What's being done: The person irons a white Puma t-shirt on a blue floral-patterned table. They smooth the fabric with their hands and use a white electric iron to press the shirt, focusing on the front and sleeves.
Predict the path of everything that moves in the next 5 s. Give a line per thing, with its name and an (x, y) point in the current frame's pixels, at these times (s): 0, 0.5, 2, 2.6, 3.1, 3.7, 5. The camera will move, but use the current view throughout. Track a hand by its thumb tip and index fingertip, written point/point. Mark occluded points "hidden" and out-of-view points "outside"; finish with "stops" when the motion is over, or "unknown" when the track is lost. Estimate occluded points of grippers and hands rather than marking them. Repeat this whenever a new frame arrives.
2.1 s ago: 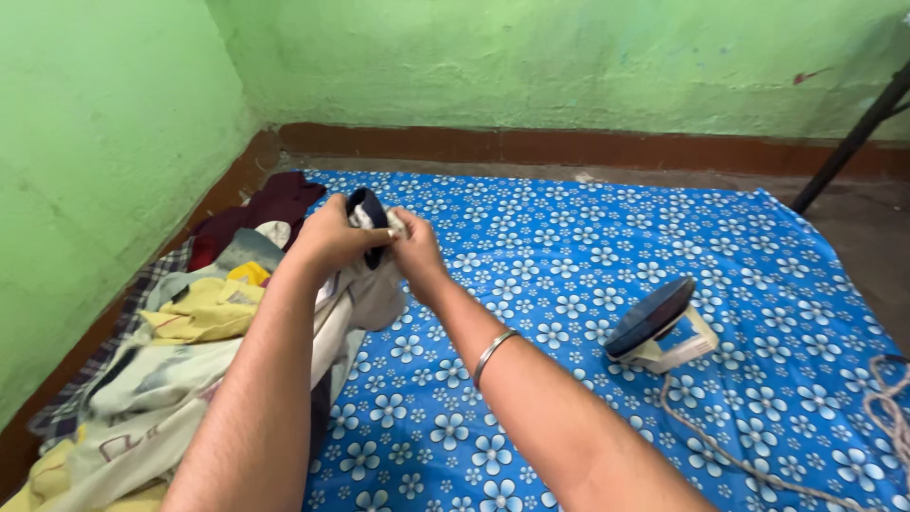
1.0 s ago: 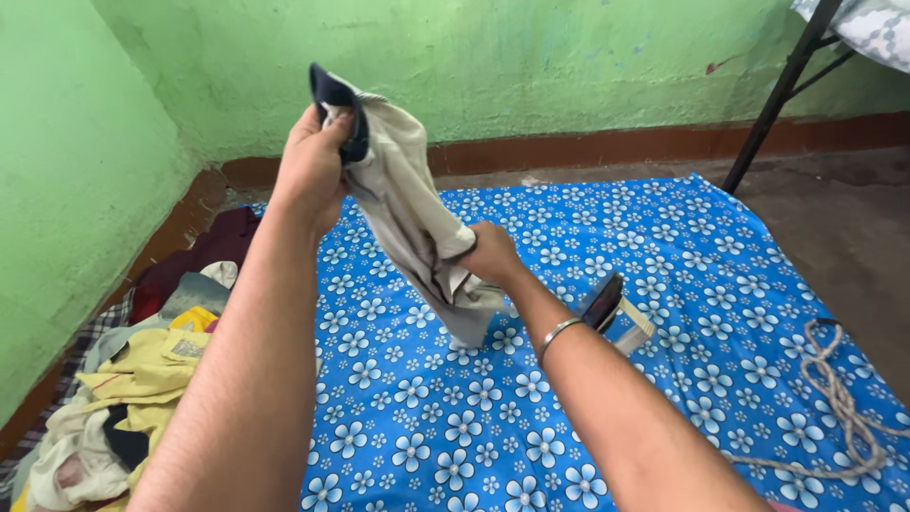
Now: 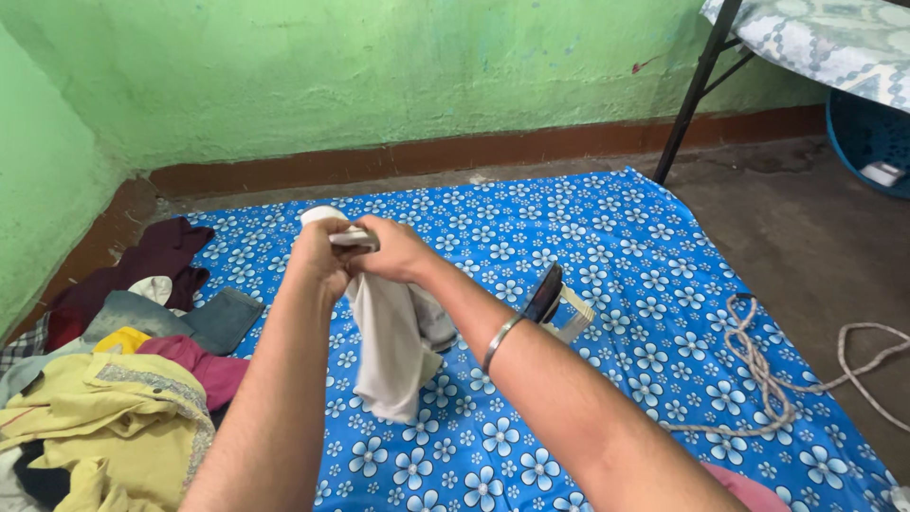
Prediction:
white Puma t-shirt: (391, 320) (390, 293) (378, 274) (377, 254) (405, 323) stops
left hand: (343, 225)/(355, 223) (374, 283)/(359, 249) (241, 263)/(243, 258) (268, 310)/(273, 301) (328, 412)/(287, 401) (393, 375)/(375, 355) (507, 363)/(506, 353)
right hand: (355, 267)/(356, 233) (351, 193)/(333, 183) (459, 222)/(458, 212) (454, 280)/(445, 271) (468, 408)/(453, 390) (460, 339)/(461, 327) (568, 333)/(574, 321)

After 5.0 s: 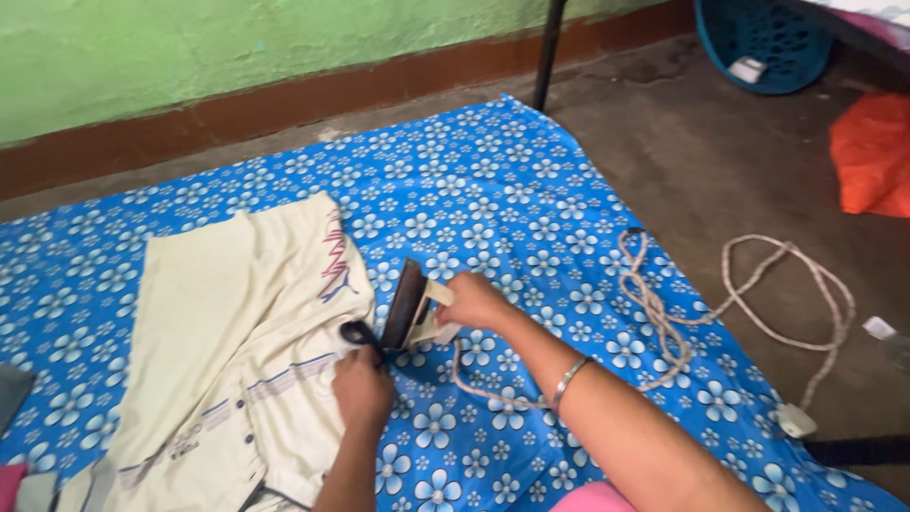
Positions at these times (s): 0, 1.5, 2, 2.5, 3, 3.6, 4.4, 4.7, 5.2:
white Puma t-shirt: (239, 367) (274, 370) (289, 359) (268, 351) (275, 360) (275, 349) (271, 341) (268, 366) (268, 366)
white electric iron: (419, 309) (347, 404) (362, 392) (344, 390) (344, 390) (344, 390) (344, 390) (348, 390) (347, 382)
left hand: (379, 370)/(376, 358) (221, 397)/(197, 378) (169, 387)/(163, 378) (119, 364)/(106, 357) (162, 291)/(133, 298) (155, 274)/(124, 254) (242, 329)/(222, 296) (282, 393)/(246, 371) (351, 461)/(332, 433)
right hand: (436, 322)/(442, 304) (315, 402)/(321, 378) (302, 379)/(323, 359) (287, 313)/(288, 284) (306, 239)/(328, 215) (295, 225)/(302, 192) (267, 337)/(302, 315) (302, 390)/(317, 378) (297, 377)/(310, 356)

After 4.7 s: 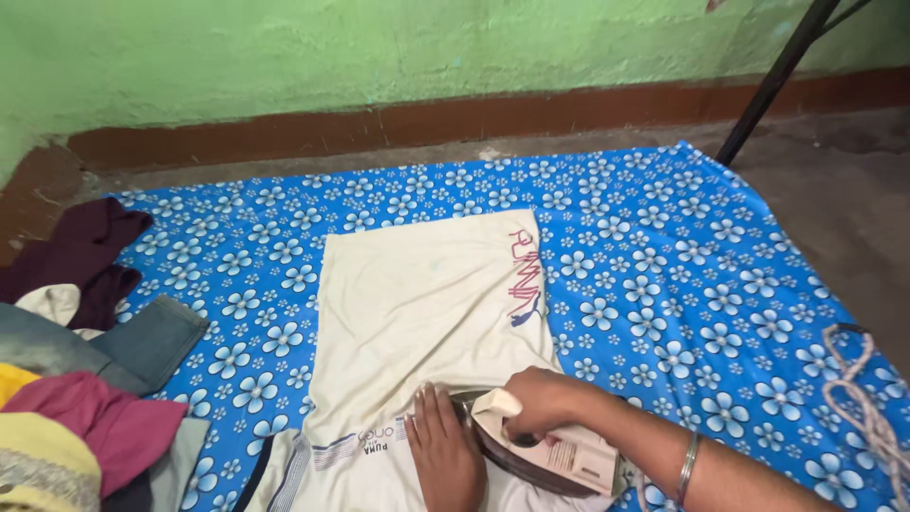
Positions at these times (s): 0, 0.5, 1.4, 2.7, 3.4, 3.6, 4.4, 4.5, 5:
white Puma t-shirt: (429, 373) (429, 373) (442, 376) (432, 368) (423, 361) (425, 358) (425, 363) (428, 368) (405, 418)
white electric iron: (536, 441) (537, 432) (522, 441) (514, 434) (514, 434) (514, 434) (514, 434) (514, 434) (511, 426)
left hand: (472, 426)/(442, 391) outside/(510, 482) (366, 339)/(369, 330) (323, 303)/(322, 288) (303, 266)/(305, 261) (293, 265)/(294, 260) (337, 282)/(310, 259) (362, 311)/(326, 280) (367, 465)/(324, 430)
right hand: (512, 438)/(521, 425) (510, 422)/(518, 399) (490, 423)/(498, 399) (451, 286)/(451, 256) (449, 273)/(452, 248) (477, 245)/(481, 212) (470, 261)/(484, 217) (456, 299)/(476, 277) (481, 413)/(492, 392)

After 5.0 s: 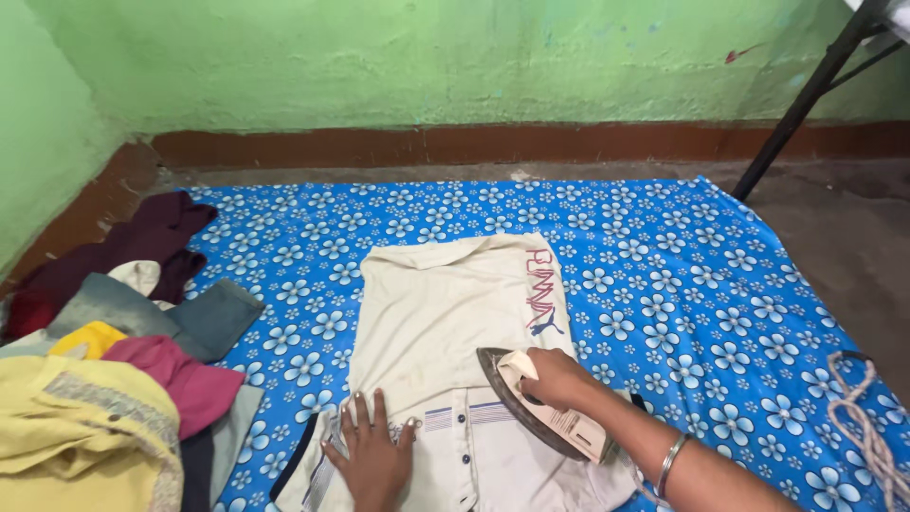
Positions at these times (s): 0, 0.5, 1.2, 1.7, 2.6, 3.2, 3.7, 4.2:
white Puma t-shirt: (458, 373) (458, 373) (458, 373) (469, 380) (476, 388) (472, 371) stops
white electric iron: (543, 404) (446, 470) (421, 438) (422, 429) (418, 434) (422, 411) (410, 397) (399, 405)
left hand: (414, 423)/(379, 390) (372, 435)/(349, 400) (372, 437)/(349, 400) (359, 450)/(333, 402) (368, 420)/(358, 392) (396, 449)/(368, 401) (378, 436)/(357, 401) (376, 436)/(355, 402)
right hand: (520, 386)/(530, 371) (422, 442)/(434, 412) (391, 409)/(409, 385) (397, 399)/(413, 376) (400, 398)/(416, 377) (413, 371)/(423, 351) (404, 355)/(411, 341) (392, 369)/(398, 347)

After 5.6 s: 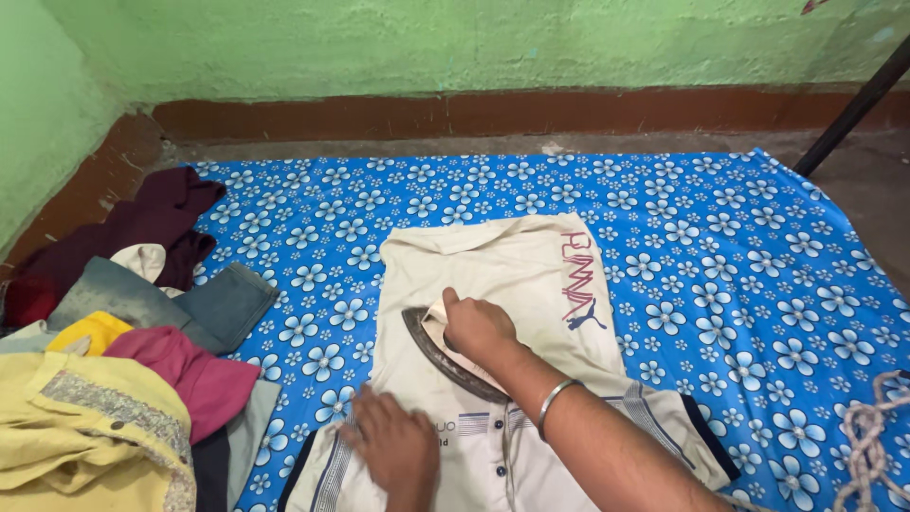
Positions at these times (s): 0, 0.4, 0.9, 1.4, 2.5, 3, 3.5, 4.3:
white electric iron: (459, 354) (477, 344) (467, 329) (507, 336) (533, 349) (533, 342) (557, 345) (555, 340)
left hand: (419, 413)/(387, 390) (454, 398)/(409, 368) (458, 397)/(413, 365) (463, 399)/(418, 366) (466, 397)/(422, 365) (497, 396)/(455, 362) (514, 392)/(473, 357) (643, 474)/(621, 441)
right hand: (459, 324)/(455, 305) (475, 321)/(467, 294) (467, 312)/(453, 291) (510, 320)/(495, 296) (542, 328)/(527, 305) (543, 323)/(535, 299) (567, 320)/(566, 302) (563, 310)/(562, 300)

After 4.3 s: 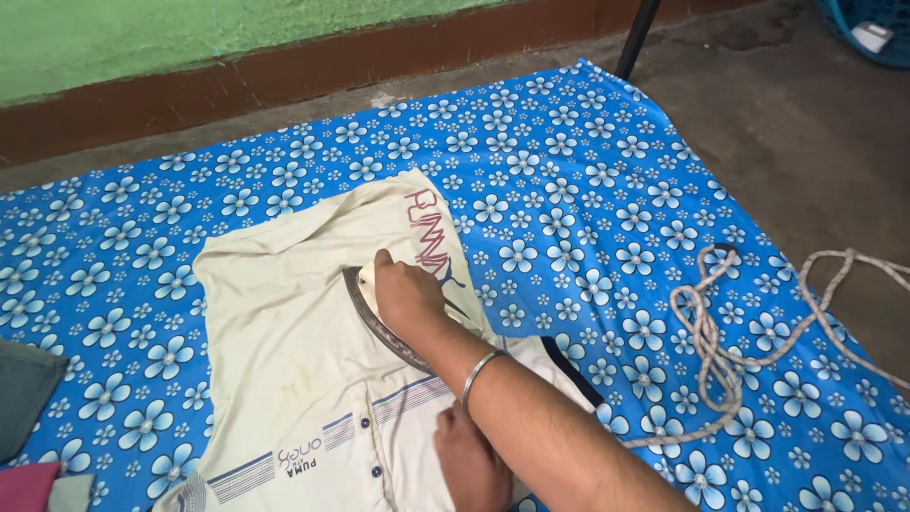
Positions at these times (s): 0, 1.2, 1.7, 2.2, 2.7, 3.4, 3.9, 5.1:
white electric iron: (391, 317) (404, 349) (431, 381) (438, 415) (413, 403) (434, 440) (442, 446) (441, 411)
left hand: (502, 419)/(479, 394) (403, 416)/(378, 380) (403, 420)/(379, 382) (376, 447)/(359, 408) (366, 463)/(326, 426) (348, 470)/(328, 441) (343, 477)/(334, 456) (364, 469)/(329, 435)
right hand: (391, 282)/(389, 271) (401, 330)/(394, 293) (423, 360)/(425, 328) (436, 397)/(421, 351) (410, 384)/(395, 347) (435, 434)/(407, 396) (454, 441)/(419, 408) (444, 392)/(424, 359)

